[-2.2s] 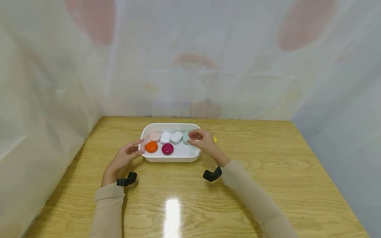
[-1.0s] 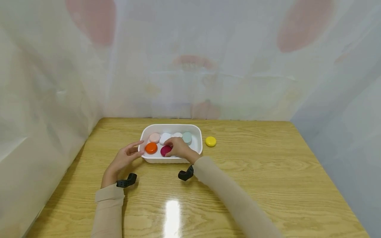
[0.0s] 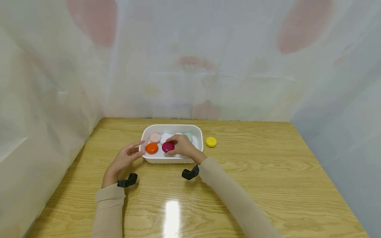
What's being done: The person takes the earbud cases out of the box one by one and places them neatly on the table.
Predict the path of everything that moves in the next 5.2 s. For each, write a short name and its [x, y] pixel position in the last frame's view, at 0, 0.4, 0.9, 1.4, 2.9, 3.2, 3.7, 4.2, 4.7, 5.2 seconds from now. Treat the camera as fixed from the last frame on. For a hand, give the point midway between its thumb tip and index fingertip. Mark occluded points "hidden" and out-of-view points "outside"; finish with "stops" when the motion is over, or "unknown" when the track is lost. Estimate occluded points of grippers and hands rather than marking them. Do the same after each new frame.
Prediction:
magenta round earbud case: [168, 147] [175, 146] [192, 139] [211, 139] [225, 141] stops
right hand: [165, 148] [173, 146] [191, 140] [210, 139] [225, 142] [225, 139] [209, 137] [188, 139] [183, 135] [177, 135]

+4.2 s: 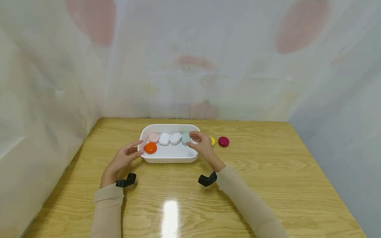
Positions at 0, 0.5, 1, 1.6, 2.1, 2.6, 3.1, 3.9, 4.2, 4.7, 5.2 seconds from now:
white oval earbud case: [176, 139] [176, 139] [175, 139] [174, 141] [172, 146] [172, 147] [172, 143] [186, 142] [193, 143] [207, 143] [213, 148]
right hand: [187, 138] [182, 135] [176, 135] [174, 139] [172, 145] [171, 147] [171, 145] [186, 144] [194, 144] [208, 144] [214, 150]

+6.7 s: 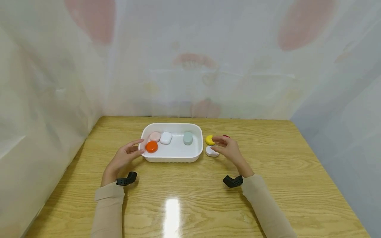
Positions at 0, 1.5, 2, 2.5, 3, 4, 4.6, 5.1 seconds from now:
mint green oval earbud case: [188, 138] [186, 136] [184, 138] [183, 138] [182, 138] [208, 144] [215, 154] [214, 162]
right hand: [211, 144] [184, 136] [183, 138] [182, 139] [181, 138] [208, 146] [215, 157] [214, 163]

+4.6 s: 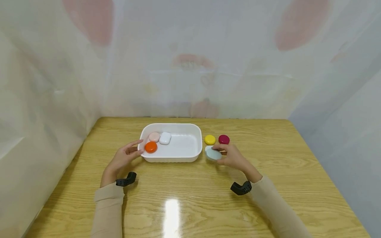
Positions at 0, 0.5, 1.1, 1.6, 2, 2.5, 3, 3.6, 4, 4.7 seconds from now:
mint green oval earbud case: [214, 154] [213, 162] stops
right hand: [214, 157] [213, 163] [212, 165] [213, 161] [206, 152] [185, 146] [173, 144] [167, 140] stops

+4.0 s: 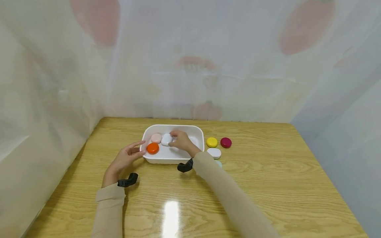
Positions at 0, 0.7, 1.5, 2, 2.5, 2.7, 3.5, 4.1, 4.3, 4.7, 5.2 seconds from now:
white rectangular earbud case: [167, 139] [166, 143] [165, 144] [166, 145] [175, 143] [182, 144] [215, 141] [233, 142] [238, 143] [241, 143] [242, 144]
right hand: [167, 140] [168, 143] [166, 145] [166, 146] [176, 144] [183, 145] [216, 143] [235, 144] [240, 145] [243, 145] [244, 145]

